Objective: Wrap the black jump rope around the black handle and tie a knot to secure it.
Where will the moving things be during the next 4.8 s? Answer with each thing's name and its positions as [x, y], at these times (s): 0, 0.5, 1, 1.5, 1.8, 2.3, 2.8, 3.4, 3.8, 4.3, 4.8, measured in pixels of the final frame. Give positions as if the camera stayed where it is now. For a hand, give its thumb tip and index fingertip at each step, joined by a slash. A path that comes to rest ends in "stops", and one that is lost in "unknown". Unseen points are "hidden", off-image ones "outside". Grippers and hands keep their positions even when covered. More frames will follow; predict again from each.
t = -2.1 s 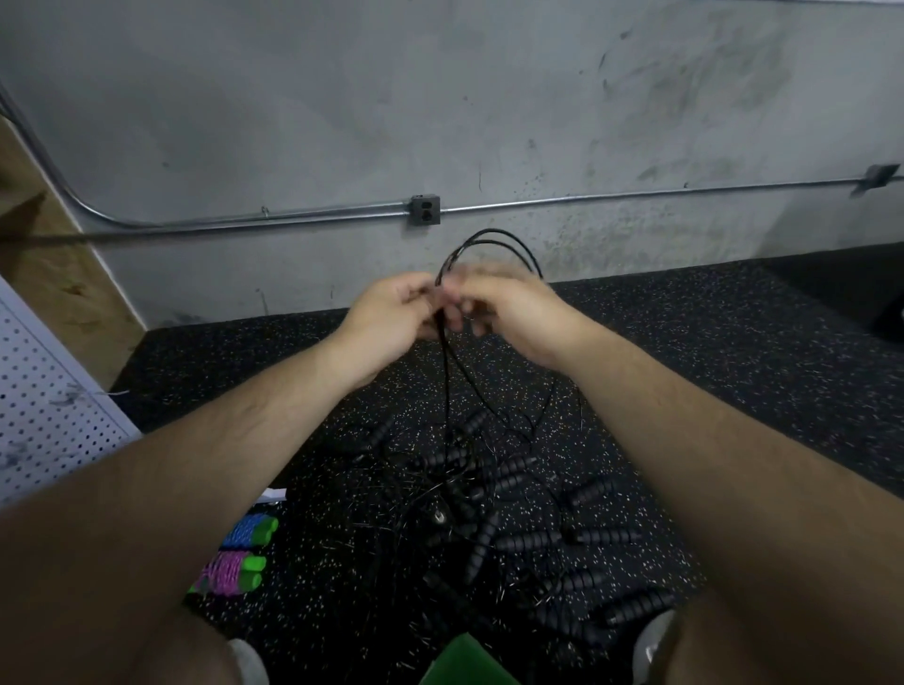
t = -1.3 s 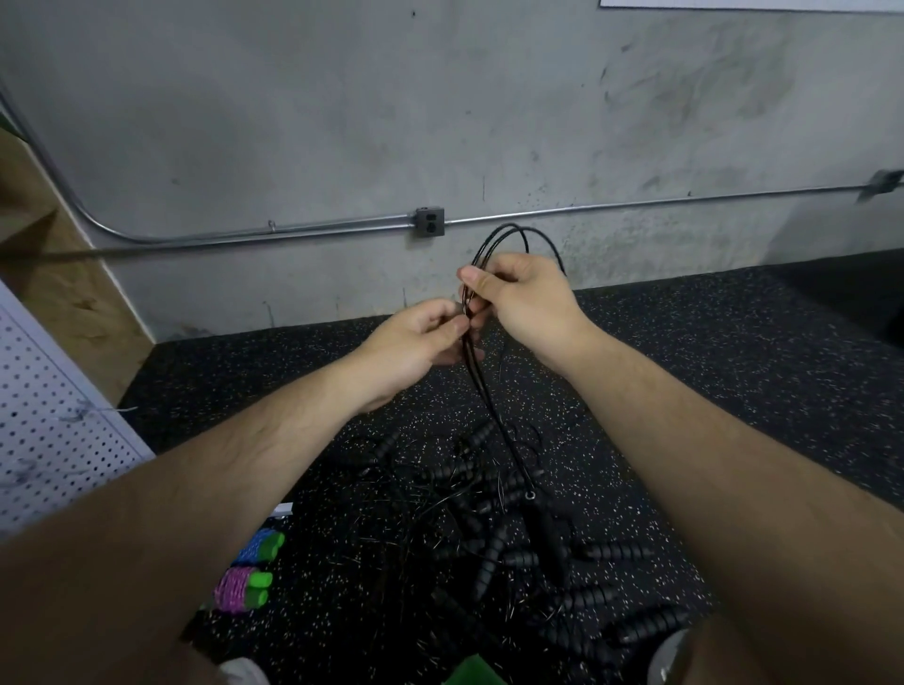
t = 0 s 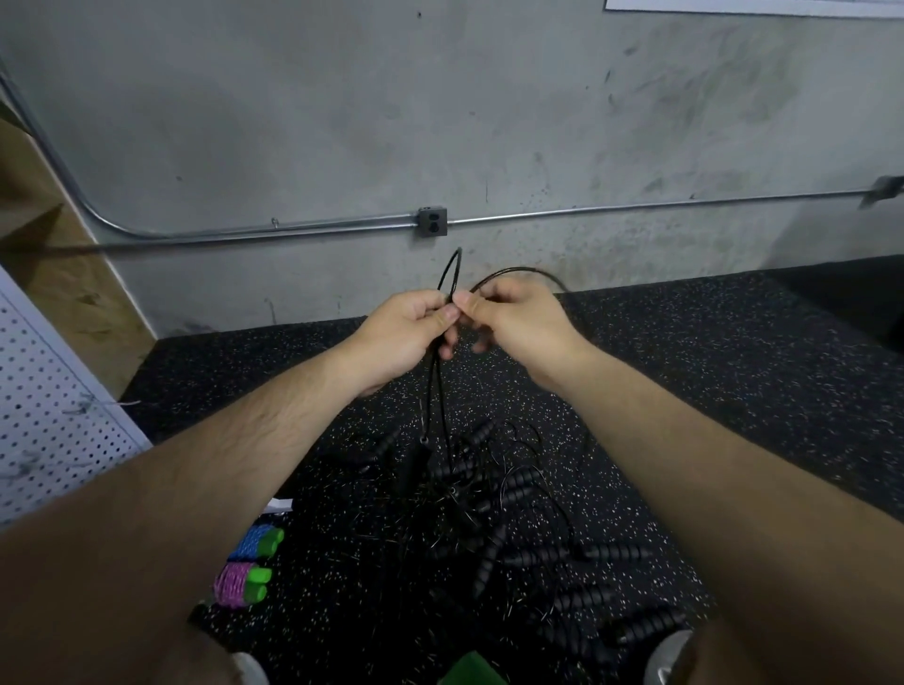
black jump rope with foam handles: [428, 455] [448, 473] [431, 467] [432, 451] [428, 433] [435, 378] [426, 351] [443, 344] [429, 349] [426, 336] [428, 333]
left hand: [455, 309]/[466, 327] [448, 308]/[463, 325] [446, 296]/[461, 311] [431, 266]/[451, 279] [436, 272]/[456, 282] [461, 325]/[464, 339] [423, 283]/[436, 303] [410, 356]/[417, 301] [412, 373]/[415, 313] [408, 362]/[395, 321] [437, 362]/[435, 285]
right hand: [462, 292]/[466, 307] [481, 248]/[482, 265] [479, 250]/[476, 260] [412, 375]/[422, 375] [435, 308]/[438, 316] [480, 238]/[478, 254] [403, 366]/[460, 319] [470, 388]/[464, 308] [445, 383]/[446, 318] [450, 363]/[435, 307] [446, 351]/[447, 297]

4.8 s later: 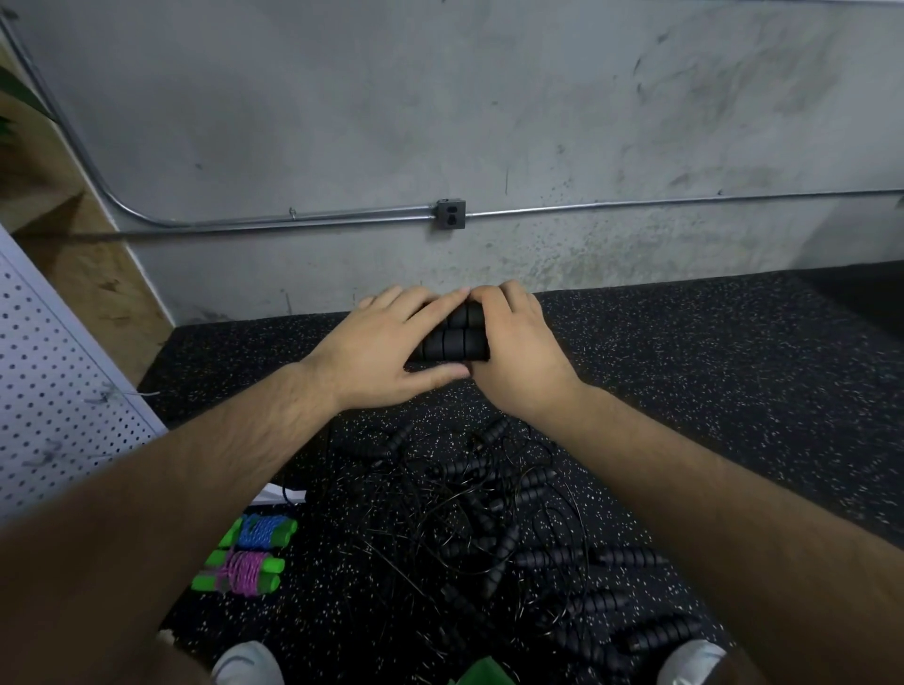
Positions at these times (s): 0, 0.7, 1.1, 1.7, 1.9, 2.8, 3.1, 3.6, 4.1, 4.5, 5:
black jump rope with foam handles: [452, 335] [427, 296] [409, 292] [407, 339] [414, 355] [437, 409] [430, 401] [434, 401] [445, 400] [446, 398] [477, 401]
left hand: [462, 365]/[460, 285] [427, 315]/[435, 259] [412, 312]/[418, 259] [400, 361]/[427, 312] [407, 381]/[443, 340] [422, 438]/[426, 360] [413, 427]/[417, 349] [435, 430]/[442, 359] [440, 424]/[448, 356] [441, 424]/[454, 359] [466, 424]/[466, 345]
right hand: [470, 354]/[472, 298] [394, 377]/[412, 344] [308, 374]/[311, 344] [462, 357]/[471, 386] [483, 340]/[484, 367] [470, 419]/[476, 410] [465, 405]/[470, 403] [483, 417]/[490, 425] [491, 390]/[503, 401] [509, 359]/[506, 368] [503, 374]/[488, 379]

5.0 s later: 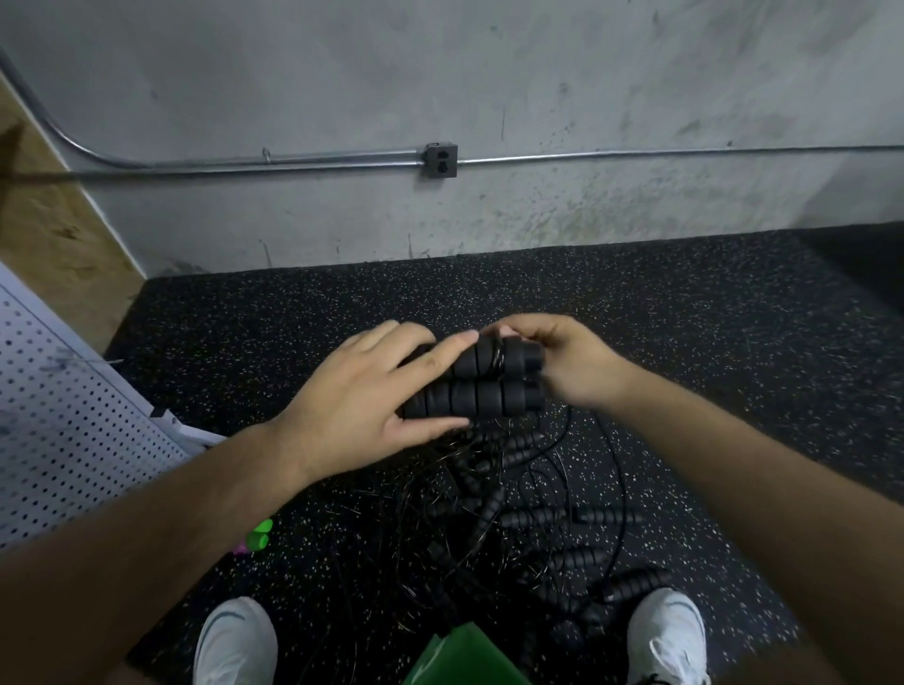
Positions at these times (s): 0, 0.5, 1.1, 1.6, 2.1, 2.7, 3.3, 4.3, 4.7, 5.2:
black jump rope with foam handles: [466, 381] [407, 337] [424, 375] [466, 382] [418, 334] [434, 381] [485, 385] [434, 355] [480, 401] [457, 339]
left hand: [453, 408]/[455, 322] [401, 365]/[395, 293] [410, 397]/[433, 328] [457, 409]/[468, 321] [417, 370]/[410, 289] [420, 414]/[437, 336] [470, 423]/[482, 332] [410, 383]/[426, 307] [453, 432]/[474, 355] [438, 380]/[435, 298]
right hand: [495, 352]/[479, 356] [425, 401]/[436, 436] [463, 321]/[467, 341] [501, 327]/[504, 332] [439, 385]/[441, 418] [461, 348]/[478, 358] [499, 354]/[497, 358] [460, 350]/[477, 370] [496, 321]/[492, 329] [454, 372]/[456, 414]

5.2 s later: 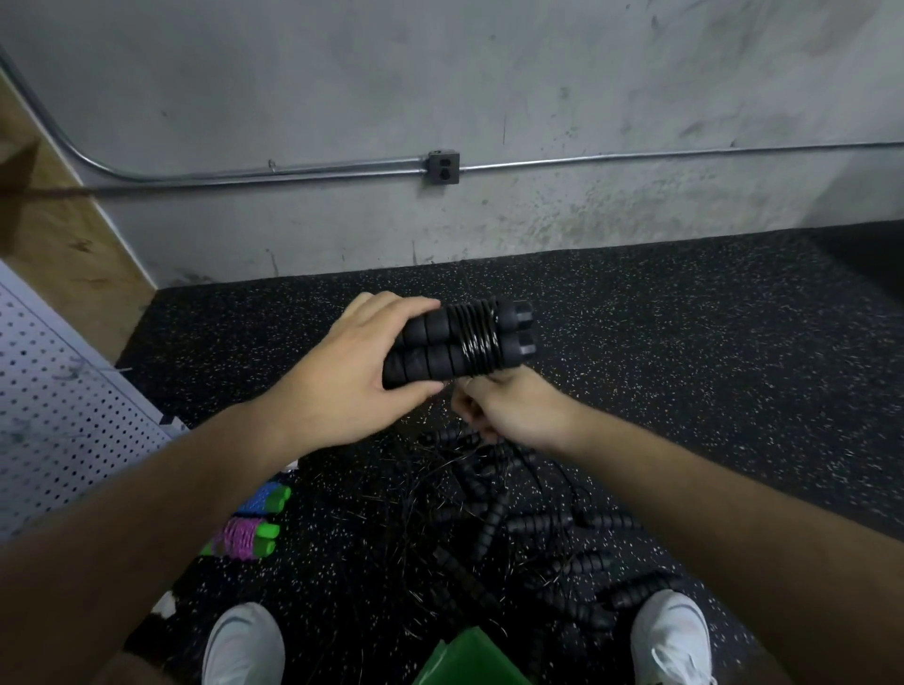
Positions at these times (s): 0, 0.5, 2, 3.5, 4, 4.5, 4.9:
black jump rope with foam handles: [455, 342] [409, 330] [431, 355] [424, 334] [436, 360] [528, 431] [463, 319]
left hand: [436, 383]/[433, 302] [392, 363]/[393, 293] [408, 387]/[413, 315] [387, 367]/[394, 303] [401, 390]/[422, 332] [470, 446]/[502, 360] [454, 358]/[414, 279]
right hand: [453, 374]/[455, 417] [430, 405]/[450, 436] [425, 438]/[451, 471] [412, 436]/[427, 464] [439, 407]/[458, 423] [512, 312]/[502, 316] [436, 400]/[439, 416]

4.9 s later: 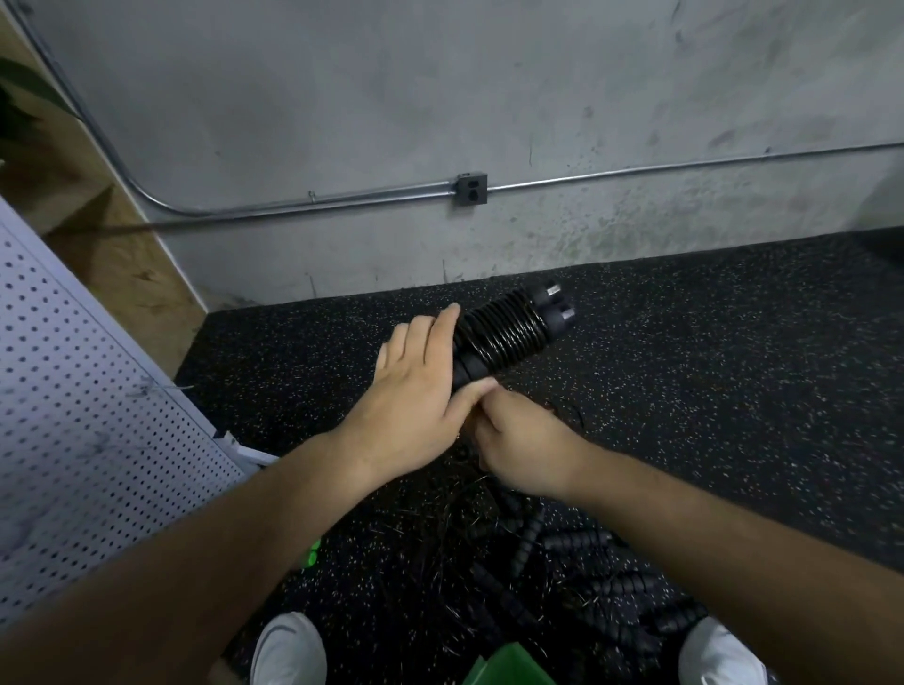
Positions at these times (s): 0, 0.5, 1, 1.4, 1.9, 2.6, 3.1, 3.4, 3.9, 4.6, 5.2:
black jump rope with foam handles: [497, 336] [453, 297] [456, 286] [472, 288] [450, 286] [453, 287] [462, 286] [462, 280] [464, 286] [467, 293] [472, 296]
left hand: [490, 374]/[451, 300] [451, 331]/[456, 266] [458, 325]/[450, 267] [463, 346]/[466, 272] [431, 296]/[436, 237] [445, 306]/[444, 241] [461, 356]/[451, 241] [463, 352]/[450, 236] [466, 360]/[445, 240] [470, 368]/[450, 256] [473, 374]/[455, 257]
right hand: [473, 414]/[476, 429] [441, 381]/[455, 330] [445, 367]/[433, 299] [468, 336]/[455, 303] [525, 346]/[512, 335] [516, 351]/[500, 333] [531, 337]/[510, 320] [540, 333]/[523, 317] [525, 352]/[512, 347] [500, 348]/[505, 339] [513, 355]/[518, 375]

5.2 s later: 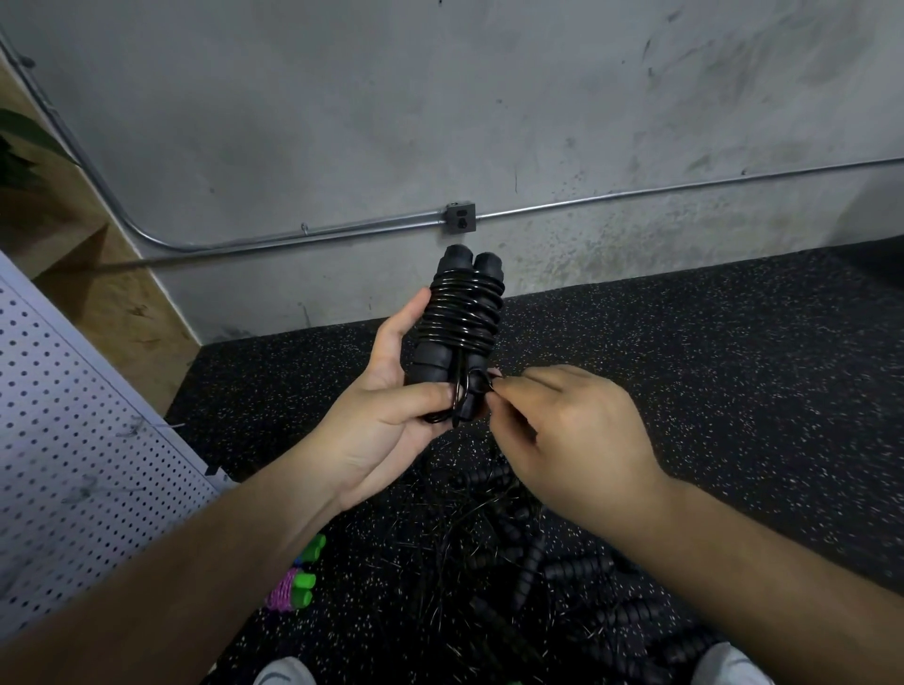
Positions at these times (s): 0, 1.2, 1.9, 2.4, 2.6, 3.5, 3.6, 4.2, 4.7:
black jump rope with foam handles: [458, 331] [451, 330] [448, 332] [455, 333] [439, 319] [446, 425] [450, 428] [492, 424] [491, 434]
left hand: [461, 407]/[440, 293] [458, 405]/[438, 290] [451, 398]/[433, 290] [450, 402]/[447, 300] [443, 389]/[433, 282] [448, 437]/[483, 375] [447, 447]/[485, 396] [452, 426]/[468, 393] [440, 407]/[456, 383]
right hand: [500, 387]/[506, 406] [483, 384]/[472, 379] [470, 380]/[461, 384] [468, 373]/[460, 374] [461, 371]/[442, 348] [461, 397]/[462, 395] [460, 395]/[464, 392] [492, 349]/[493, 348] [484, 347]/[487, 335]

